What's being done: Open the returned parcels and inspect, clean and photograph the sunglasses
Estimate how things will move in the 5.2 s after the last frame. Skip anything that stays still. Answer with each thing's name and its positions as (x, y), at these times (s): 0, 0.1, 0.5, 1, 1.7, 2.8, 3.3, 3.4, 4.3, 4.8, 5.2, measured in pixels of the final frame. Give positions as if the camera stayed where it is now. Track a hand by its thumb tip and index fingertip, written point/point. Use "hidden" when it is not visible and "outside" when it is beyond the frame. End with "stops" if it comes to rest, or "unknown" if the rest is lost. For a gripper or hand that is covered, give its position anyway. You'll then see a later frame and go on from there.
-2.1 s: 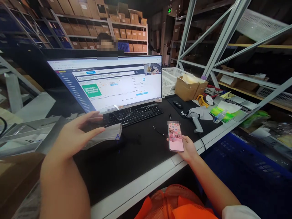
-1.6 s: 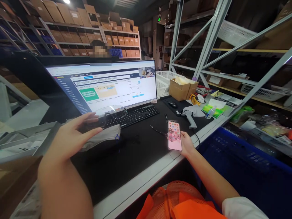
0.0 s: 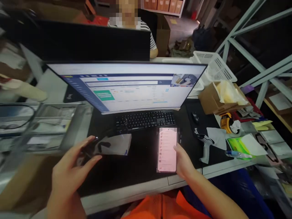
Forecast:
smartphone: (167, 150) (169, 155) (148, 193) hidden hidden hidden hidden hidden hidden hidden hidden
dark-framed sunglasses: (95, 147) (85, 152) (38, 173) outside outside outside outside outside outside outside outside
left hand: (99, 154)/(91, 138) (88, 161)/(80, 144) (18, 206)/(14, 173) outside outside outside outside outside outside outside outside
right hand: (172, 146)/(168, 141) (175, 152)/(168, 143) (152, 202)/(148, 172) unknown

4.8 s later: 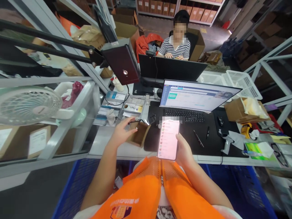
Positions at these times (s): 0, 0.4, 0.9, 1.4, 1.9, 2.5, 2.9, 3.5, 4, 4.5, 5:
smartphone: (169, 139) (169, 140) (168, 142) (171, 142) (173, 138) (178, 137) (178, 141) (179, 140) (168, 152) (158, 159) (156, 161)
dark-framed sunglasses: (144, 121) (145, 122) (145, 123) (146, 121) (147, 120) (150, 119) (150, 119) (149, 118) (156, 112) (163, 113) (159, 114)
left hand: (137, 129)/(134, 118) (138, 131)/(136, 119) (138, 132)/(136, 121) (139, 129)/(136, 118) (140, 126)/(138, 116) (143, 125)/(141, 115) (144, 125)/(142, 116) (143, 125)/(141, 115) (150, 119)/(148, 110) (160, 120)/(157, 110) (157, 121)/(152, 111)
right hand: (175, 135)/(170, 131) (173, 138)/(170, 133) (174, 142)/(171, 135) (181, 148)/(174, 135) (178, 160)/(174, 130) (182, 145)/(179, 131) (179, 146)/(178, 133) (189, 150)/(180, 132) (177, 158)/(169, 145) (162, 156)/(156, 155) (170, 169)/(159, 150)

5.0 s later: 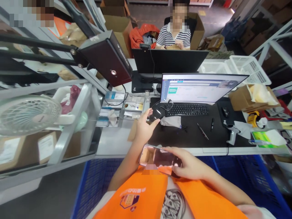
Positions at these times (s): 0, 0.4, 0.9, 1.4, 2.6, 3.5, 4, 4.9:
smartphone: (160, 160) (158, 160) (161, 159) (162, 157) (177, 141) (158, 115) (157, 114) (158, 112)
left hand: (158, 119)/(152, 109) (155, 118)/(149, 107) (158, 120)/(152, 109) (159, 121)/(154, 110) (153, 122)/(150, 111) (140, 120)/(139, 110) stops
right hand: (175, 167)/(162, 149) (176, 167)/(163, 153) (179, 172)/(172, 147) (184, 158)/(178, 147) (193, 133)/(191, 132) (177, 105)/(174, 99) (176, 106)/(173, 98) (178, 105)/(175, 97)

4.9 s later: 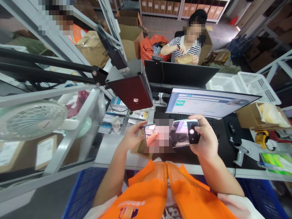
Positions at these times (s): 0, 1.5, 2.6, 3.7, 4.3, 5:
smartphone: (172, 134) (174, 138) (177, 139) (177, 142) stops
left hand: (147, 134)/(145, 123) (153, 139)/(151, 127) (152, 137)/(150, 125) (153, 140)/(151, 127) stops
right hand: (194, 129)/(191, 119) (196, 136)/(194, 124) (199, 137)/(197, 125) (197, 141)/(198, 127) stops

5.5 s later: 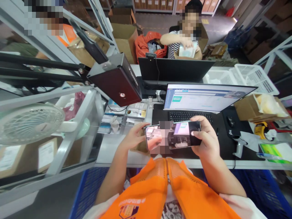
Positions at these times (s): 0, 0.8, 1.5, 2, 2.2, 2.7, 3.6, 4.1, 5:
smartphone: (173, 135) (175, 135) (183, 140) (187, 149) (184, 150) (172, 145) (171, 142) (181, 131) (157, 125)
dark-framed sunglasses: hidden hidden (151, 128) (162, 117) (166, 120) (155, 123) (153, 121) (152, 117) hidden
left hand: (151, 138)/(149, 124) (152, 136)/(150, 124) (153, 135)/(151, 124) (160, 129)/(153, 119) (165, 130)/(158, 121) (157, 125)/(150, 120) (157, 124)/(148, 117) (150, 126)/(143, 116) (148, 131)/(144, 124)
right hand: (192, 132)/(193, 121) (194, 133)/(195, 121) (210, 137)/(206, 131) (203, 151)/(204, 142) (198, 150)/(199, 143) (182, 157)/(185, 140) (187, 142)/(186, 137) (201, 131)/(201, 125) (175, 119)/(174, 113)

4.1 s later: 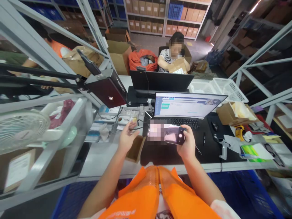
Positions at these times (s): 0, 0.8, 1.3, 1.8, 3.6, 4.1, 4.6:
smartphone: (166, 133) (143, 127) (148, 128) (154, 128) (158, 131) (160, 131) (161, 130)
left hand: (139, 130)/(133, 121) (137, 135)/(134, 129) (135, 136)/(132, 127) (139, 132)/(139, 127) unknown
right hand: (183, 132)/(183, 127) (159, 121)/(158, 116) (163, 122)/(162, 116) (168, 123)/(169, 116) (174, 128)/(173, 122) stops

